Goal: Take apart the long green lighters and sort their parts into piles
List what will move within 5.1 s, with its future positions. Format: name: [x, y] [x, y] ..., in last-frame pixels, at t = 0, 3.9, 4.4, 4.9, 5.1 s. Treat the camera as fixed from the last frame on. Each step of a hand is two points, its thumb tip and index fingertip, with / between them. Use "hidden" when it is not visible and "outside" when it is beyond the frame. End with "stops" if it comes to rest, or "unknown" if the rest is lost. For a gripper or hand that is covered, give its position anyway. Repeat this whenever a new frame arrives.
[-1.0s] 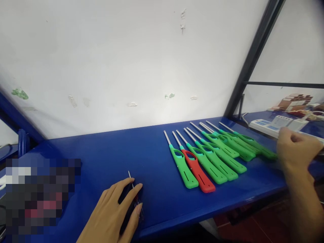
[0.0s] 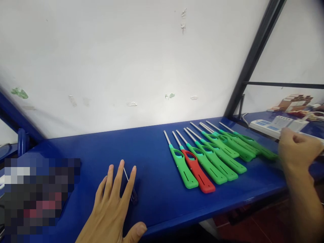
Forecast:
red long lighter: [193, 165] hidden hidden [147, 187] [147, 188]
small screwdriver: [132, 190] hidden [181, 155] [178, 155] [175, 151]

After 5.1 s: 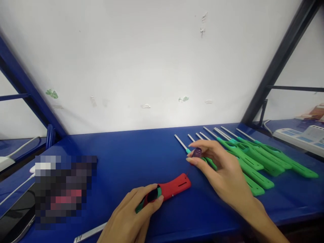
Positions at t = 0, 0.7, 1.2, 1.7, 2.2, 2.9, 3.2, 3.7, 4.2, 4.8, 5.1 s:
small screwdriver: [195, 157] [196, 164] [197, 163] [196, 163] [199, 162] [198, 160] [197, 160] [197, 158] stops
right hand: [191, 156]/[189, 148] [196, 157]/[187, 153] [195, 156]/[190, 153] [194, 159]/[189, 151] [194, 160]/[194, 157] [198, 153]/[193, 147] [197, 154]/[192, 146] [192, 159]/[190, 149] [193, 159]/[187, 150] [192, 161]/[189, 148] [194, 160]/[186, 147]

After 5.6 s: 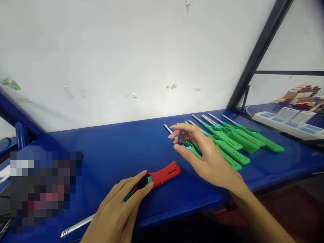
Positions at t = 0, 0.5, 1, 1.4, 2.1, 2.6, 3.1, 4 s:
red long lighter: [151, 180] [152, 180] [152, 180] [151, 179] [150, 180] [144, 175] [139, 172] [139, 174]
small screwdriver: [181, 141] [189, 136] hidden hidden hidden hidden [198, 142] [198, 143]
left hand: [137, 198]/[153, 184] [137, 198]/[153, 183] [137, 198]/[153, 183] [137, 199]/[153, 184] [126, 199]/[153, 184] [117, 196]/[146, 179] [113, 195]/[139, 176] [117, 192]/[140, 178]
right hand: [175, 147]/[170, 130] [187, 137]/[181, 135] [182, 148]/[176, 152] [177, 161]/[175, 165] [176, 156]/[174, 163] [171, 151]/[168, 156] [158, 151]/[163, 156] [159, 156]/[163, 158]

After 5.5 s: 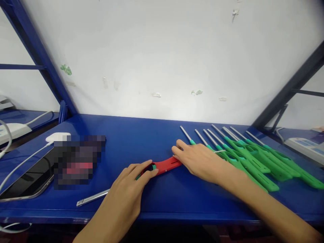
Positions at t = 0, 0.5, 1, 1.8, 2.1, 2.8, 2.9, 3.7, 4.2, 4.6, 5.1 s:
red long lighter: [157, 168] [157, 168] [160, 172] [167, 166] [167, 162] [167, 182] [168, 183] [167, 183] [167, 182] [167, 186] [167, 186]
small screwdriver: [219, 151] [219, 154] hidden hidden hidden hidden hidden hidden [196, 156] stops
left hand: [135, 179]/[158, 171] [135, 179]/[157, 171] [136, 183]/[161, 176] [142, 178]/[155, 173] [142, 176]/[151, 174] [147, 179]/[153, 176] [146, 179]/[152, 177] [145, 179]/[153, 174] [143, 179]/[153, 174] [147, 181]/[156, 175] [149, 181]/[158, 179]
right hand: [182, 154]/[179, 158] [175, 155]/[179, 159] [172, 147]/[169, 149] [177, 175]/[185, 166] [182, 164]/[176, 153] [187, 183]/[179, 178] [192, 187]/[181, 177] [207, 178]/[195, 184] [182, 183]/[174, 170] [164, 194]/[162, 183] [170, 184]/[167, 174]

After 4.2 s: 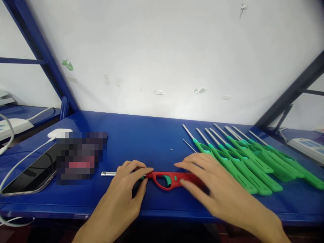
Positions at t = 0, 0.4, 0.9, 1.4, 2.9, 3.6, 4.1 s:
red long lighter: [169, 180] [170, 184] [170, 184] [172, 185] [173, 188] [175, 190] [174, 192]
red lighter casing half: hidden hidden [178, 174] [194, 153] [171, 163] stops
green lighter trigger: hidden hidden hidden [172, 184] [172, 183] [164, 172] [159, 165]
left hand: [145, 176]/[155, 172] [149, 178]/[158, 173] [151, 179]/[160, 176] [151, 179]/[161, 175] [158, 174]/[165, 180] [169, 180]/[180, 176] [165, 181]/[173, 185]
right hand: [185, 181]/[176, 168] [166, 191]/[164, 180] [173, 182]/[169, 172] [199, 156]/[204, 145] [195, 188]/[190, 189] [191, 190]/[183, 187] [200, 184]/[187, 185]

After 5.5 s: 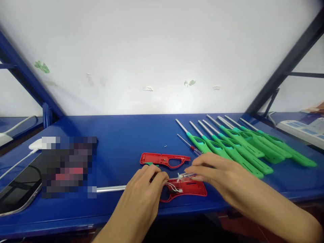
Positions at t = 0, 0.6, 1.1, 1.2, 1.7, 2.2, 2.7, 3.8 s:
clear fuel tank: [187, 176] [188, 176] [200, 165] [212, 152] [183, 171] [179, 182] [176, 180] [176, 152]
left hand: [158, 178]/[168, 183] [159, 179]/[169, 182] [156, 177]/[166, 180] [157, 177]/[166, 180] [166, 182]/[173, 173] [165, 183]/[171, 191] [156, 184]/[165, 190] [147, 188]/[150, 175]
right hand: [202, 176]/[184, 176] [202, 175]/[187, 176] [219, 163]/[197, 165] [223, 154]/[204, 154] [191, 172]/[180, 172] [188, 179]/[176, 181] [185, 182]/[174, 182] [183, 196]/[176, 185]

